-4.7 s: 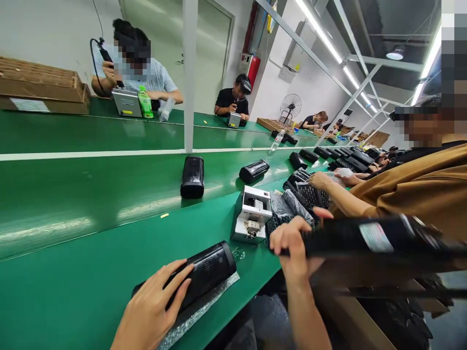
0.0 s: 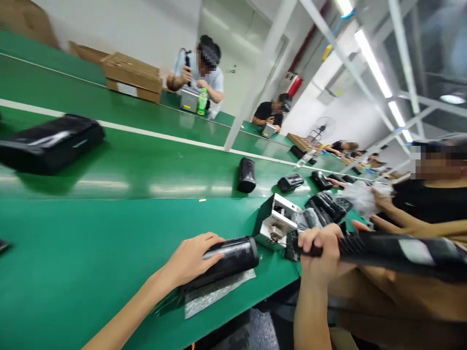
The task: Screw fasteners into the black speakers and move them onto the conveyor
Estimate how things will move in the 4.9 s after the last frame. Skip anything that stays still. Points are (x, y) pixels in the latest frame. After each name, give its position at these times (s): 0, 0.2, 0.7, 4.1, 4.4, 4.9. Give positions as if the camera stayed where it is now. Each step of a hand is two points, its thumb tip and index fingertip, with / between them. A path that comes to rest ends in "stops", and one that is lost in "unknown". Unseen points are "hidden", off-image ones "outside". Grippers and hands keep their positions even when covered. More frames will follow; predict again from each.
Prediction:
black electric screwdriver: (372, 249) (352, 223) (341, 221) (343, 283) (334, 284) (378, 262)
black speaker: (217, 262) (225, 261) (223, 262) (236, 250) (229, 198) (218, 169)
left hand: (223, 251)/(227, 244) (223, 249)/(225, 243) (222, 249)/(224, 243) (210, 267)/(224, 234) (212, 206)/(213, 184) (209, 170)/(201, 162)
right hand: (328, 230)/(343, 223) (324, 210)/(337, 208) (313, 215)/(325, 210) (326, 265)/(334, 267) (319, 269)/(325, 269) (357, 239)/(360, 244)

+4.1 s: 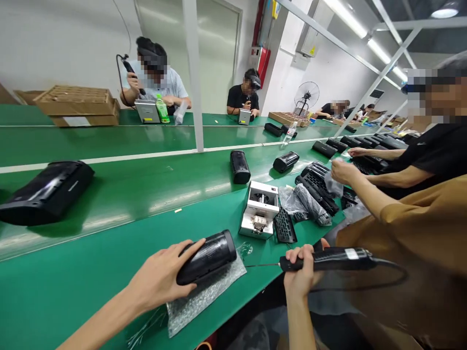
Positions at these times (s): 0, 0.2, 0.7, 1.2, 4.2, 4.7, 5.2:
black electric screwdriver: (325, 259) (320, 261) (359, 226) (274, 274) (245, 258) (330, 295) (325, 199)
black speaker: (201, 260) (188, 204) (170, 173) (177, 173) stops
black speaker: hidden hidden outside outside outside (193, 268) (207, 282)
left hand: (188, 281)/(202, 241) (180, 217)/(179, 193) (170, 180)/(161, 174) (94, 294)/(103, 283) outside (163, 301)/(187, 285) (185, 310)/(202, 270)
right hand: (304, 245)/(315, 243) (304, 249)/(309, 247) (334, 207)/(338, 211) (260, 263)/(268, 251) (235, 248)/(232, 241) (317, 282)/(318, 264) (296, 194)/(310, 186)

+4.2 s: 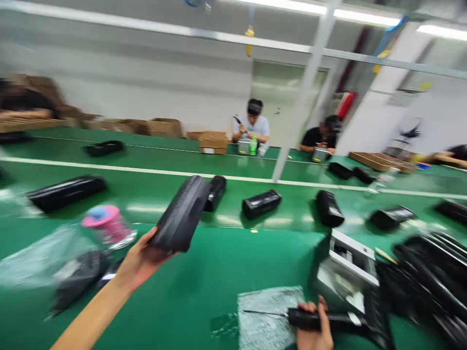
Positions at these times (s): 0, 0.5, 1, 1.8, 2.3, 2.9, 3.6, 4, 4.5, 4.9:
black electric screwdriver: (328, 322) outside outside outside (397, 258) (367, 288) outside (416, 262) (399, 264) (367, 256)
black speaker: (181, 214) (280, 297) (289, 322) (273, 310) (272, 316) (276, 319) (274, 308) (274, 312) stops
left hand: (157, 222)/(176, 225) (243, 310)/(269, 310) (255, 336)/(283, 304) (289, 340)/(312, 312) (290, 334)/(309, 315) outside/(311, 336) (291, 332)/(313, 331) (292, 335)/(310, 332) (293, 338)/(310, 336) (298, 345)/(310, 336)
right hand: (317, 301)/(309, 290) outside (444, 281)/outside (401, 264)/(418, 257) (357, 247)/(367, 240) (328, 270)/(340, 270) (444, 272)/outside (377, 250)/(394, 249) (348, 255)/(364, 245) (329, 250)/(343, 242)

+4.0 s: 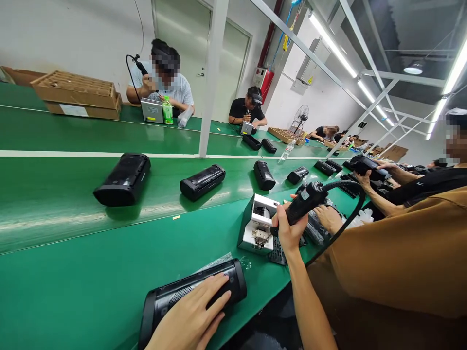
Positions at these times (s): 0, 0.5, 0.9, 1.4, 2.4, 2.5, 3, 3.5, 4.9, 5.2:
black electric screwdriver: (299, 206) (289, 214) (270, 215) (280, 222) (273, 226) (276, 223) (303, 235) (322, 260) (323, 263) (294, 223)
left hand: (216, 308)/(233, 293) (217, 310)/(232, 297) (222, 312)/(232, 297) (226, 317)/(233, 299) (228, 314)/(232, 301) (227, 315)/(231, 303) (209, 296)/(218, 281) (215, 294)/(220, 296) (219, 305)/(225, 285) (216, 297)/(225, 293)
right hand: (278, 205)/(288, 200) (255, 220)/(268, 206) (241, 220)/(253, 207) (251, 223)/(261, 213) (242, 231)/(253, 216) (247, 229)/(257, 214) (280, 233)/(295, 215) (315, 254)/(329, 233) (310, 254)/(327, 230) (261, 224)/(276, 209)

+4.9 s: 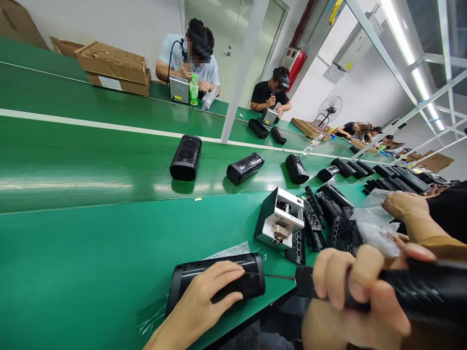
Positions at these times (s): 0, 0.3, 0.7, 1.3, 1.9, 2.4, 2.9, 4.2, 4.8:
black electric screwdriver: (398, 288) (349, 230) (393, 236) (352, 225) (327, 218) hidden hidden (322, 214) (258, 210)
left hand: (241, 291)/(246, 273) (236, 282)/(244, 280) (240, 284)/(242, 280) (238, 284)/(242, 282) (236, 282)/(243, 284) (239, 283)/(245, 283) (239, 286)/(246, 280) (238, 287)/(246, 285) (240, 291)/(245, 290)
right hand: (379, 274)/(402, 249) (303, 223)/(323, 210) (351, 217)/(359, 223) (317, 216)/(332, 208) (284, 217)/(299, 203) unknown

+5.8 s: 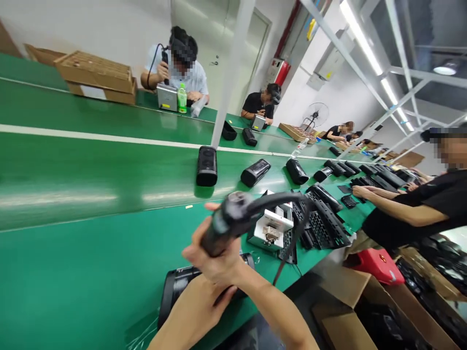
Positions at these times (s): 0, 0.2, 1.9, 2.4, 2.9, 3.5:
black electric screwdriver: (225, 224) (360, 209) (207, 212) (187, 245) (291, 232) (319, 205)
black speaker: (207, 288) (209, 285) (214, 284) (218, 283) (201, 285) (200, 282)
left hand: (226, 285)/(235, 284) (232, 282)/(237, 283) (232, 291)/(235, 292) (240, 295)/(246, 280) (220, 293)/(238, 262) (220, 283)/(235, 251)
right hand: (202, 232)/(229, 197) (305, 206)/(321, 194) (152, 233)/(177, 203) (137, 276)/(149, 254) (228, 259)/(265, 208) (298, 201)/(311, 194)

